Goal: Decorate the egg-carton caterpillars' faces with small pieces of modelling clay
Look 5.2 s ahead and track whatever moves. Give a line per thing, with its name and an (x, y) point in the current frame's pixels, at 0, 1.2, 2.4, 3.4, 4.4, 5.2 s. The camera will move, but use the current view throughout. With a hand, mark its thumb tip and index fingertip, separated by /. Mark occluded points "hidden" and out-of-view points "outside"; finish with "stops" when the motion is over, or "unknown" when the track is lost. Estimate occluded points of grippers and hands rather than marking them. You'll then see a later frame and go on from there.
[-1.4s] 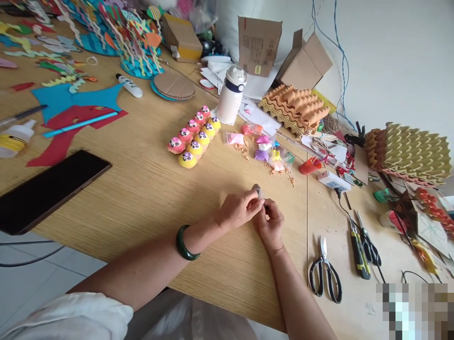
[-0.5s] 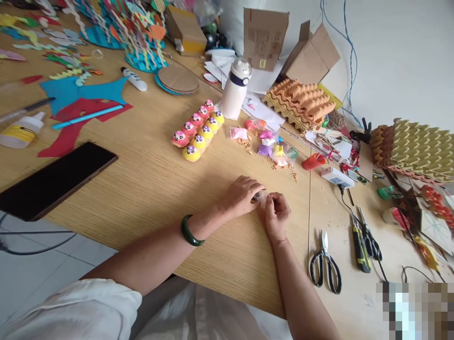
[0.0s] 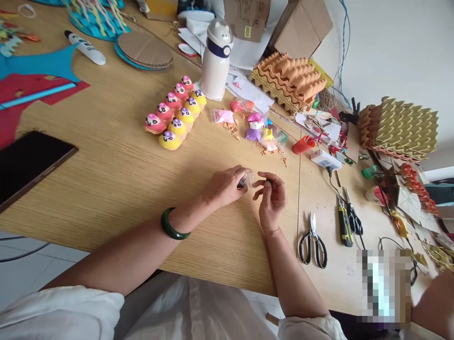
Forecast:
small bag of black clay: (244, 180) (249, 183) (245, 181) (249, 189) (242, 195) (268, 175)
left hand: (241, 184)/(251, 173) (250, 189)/(254, 182) (252, 187)/(256, 175) unknown
right hand: (268, 183)/(266, 177) (257, 183)/(256, 178) (257, 187)/(252, 177) (258, 179)/(256, 185) (254, 183)/(255, 195) (288, 170)/(280, 178)

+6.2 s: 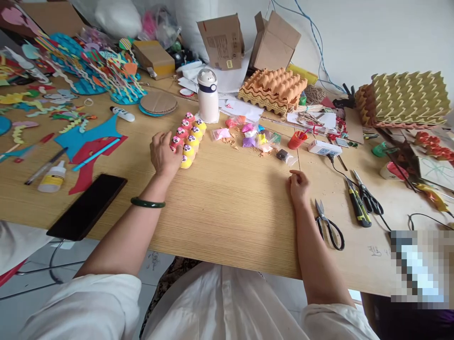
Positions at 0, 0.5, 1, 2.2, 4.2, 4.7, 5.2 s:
red egg-carton caterpillar: (181, 133) (180, 134) (207, 155) (235, 195) (233, 191) stops
small bag of green clay: (274, 139) (274, 139) (274, 139) (274, 139) (258, 138) (238, 161) (239, 166)
left hand: (182, 147)/(174, 137) (173, 151)/(169, 142) (195, 181)/(191, 172) (245, 173)/(242, 157) (234, 159)/(235, 152) (235, 158)/(234, 155) (236, 163)/(237, 153)
right hand: (293, 176)/(289, 174) (293, 175)/(290, 173) (292, 175)/(289, 173) (294, 172)/(290, 171) (264, 134)/(264, 131) (251, 160)/(249, 162) (247, 174)/(247, 176)

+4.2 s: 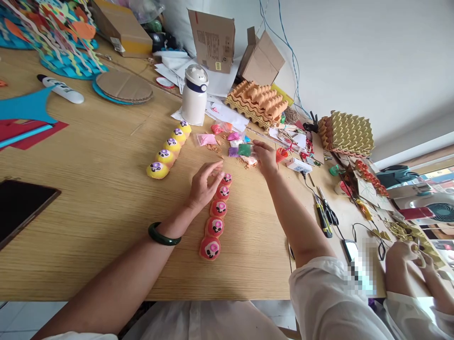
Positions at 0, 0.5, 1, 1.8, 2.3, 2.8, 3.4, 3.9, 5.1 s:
small bag of green clay: (246, 149) (226, 173) (227, 180) (252, 179) (245, 181) (238, 183) (235, 183) stops
left hand: (223, 171)/(222, 162) (225, 171)/(222, 165) (226, 177)/(226, 165) (230, 183)/(231, 177) (232, 187)/(233, 183) (234, 187)/(233, 188) (230, 185)/(228, 190) (235, 188)/(234, 187) (226, 188)/(226, 194)
right hand: (252, 146)/(252, 143) (242, 175)/(238, 175) (237, 190)/(234, 190) (259, 180)/(256, 185) (248, 183)/(247, 188) (238, 191)/(234, 193) (238, 189)/(238, 192) (235, 191)/(233, 192) (238, 190)/(239, 197)

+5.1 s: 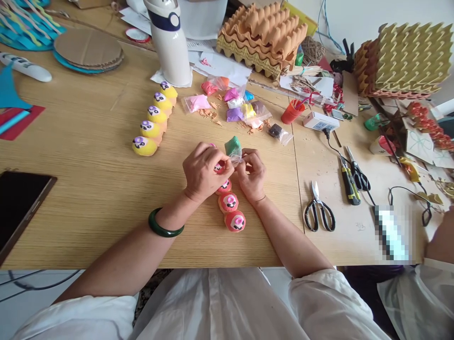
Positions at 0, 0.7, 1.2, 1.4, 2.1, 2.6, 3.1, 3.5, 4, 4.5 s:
small bag of green clay: (233, 148) (232, 159) (232, 166) (232, 170) (232, 171) (234, 167) (228, 158) (228, 158) (230, 159) (236, 166)
left hand: (224, 158)/(223, 165) (226, 163)/(240, 142) (231, 167)/(245, 142) (236, 174)/(246, 151) (242, 184)/(243, 159) (238, 174)/(242, 157) (233, 165)/(234, 147) (233, 164)/(234, 147) (230, 164)/(237, 140) (231, 168)/(243, 156)
right hand: (239, 160)/(241, 168) (242, 156)/(250, 163) (241, 172)/(233, 159) (240, 177)/(232, 165) (239, 181)/(236, 178) (242, 177)/(242, 174) (263, 160)/(251, 162) (257, 160)/(255, 166) (254, 165)/(247, 158) (247, 164)/(248, 175)

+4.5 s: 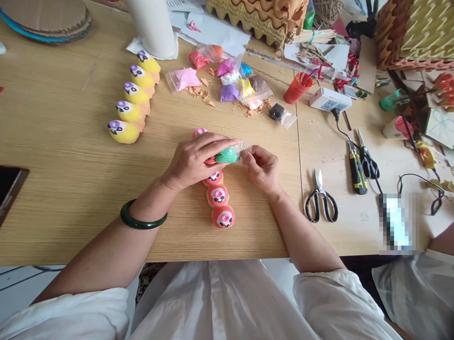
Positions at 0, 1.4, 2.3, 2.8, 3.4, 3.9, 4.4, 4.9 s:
small bag of black clay: (279, 113) (279, 113) (284, 111) (209, 70) stops
small bag of green clay: (230, 153) (230, 147) (202, 118) (210, 133) (217, 134) (236, 109) (217, 76) (222, 81)
left hand: (225, 156)/(238, 141) (224, 153)/(236, 138) (212, 130)/(204, 106) (223, 142)/(223, 122) (224, 144)/(221, 121) (231, 119)/(239, 101) (223, 78)/(216, 66) (232, 142)/(231, 134)
right hand: (241, 150)/(244, 163) (240, 154)/(244, 168) (285, 96)/(301, 108) (242, 87)/(241, 90) (244, 153)/(241, 154) (247, 151)/(242, 152) (247, 150)/(242, 152) (265, 143)/(264, 141)

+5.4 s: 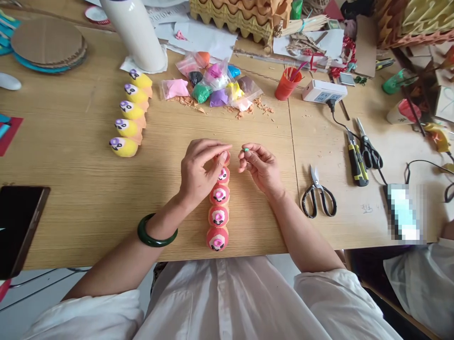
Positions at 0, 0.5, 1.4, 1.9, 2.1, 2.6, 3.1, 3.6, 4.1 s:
small piece of green clay: (246, 149) (233, 165) (230, 165) (234, 167) (232, 164) (229, 166) (229, 166) (228, 166) (218, 157)
left hand: (225, 152)/(232, 147) (233, 166)/(237, 160) (230, 167)/(237, 157) (232, 168)/(237, 164) (230, 167)/(236, 161) (229, 167)/(235, 162) (232, 168)/(233, 163) (231, 168)/(235, 161) (224, 160)/(224, 157)
right hand: (244, 152)/(243, 148) (235, 161)/(232, 171) (232, 163)/(229, 174) (234, 159)/(233, 178) (232, 164)/(232, 170) (233, 163)/(233, 170) (232, 162)/(233, 172) (232, 162)/(233, 172) (247, 150)/(240, 161)

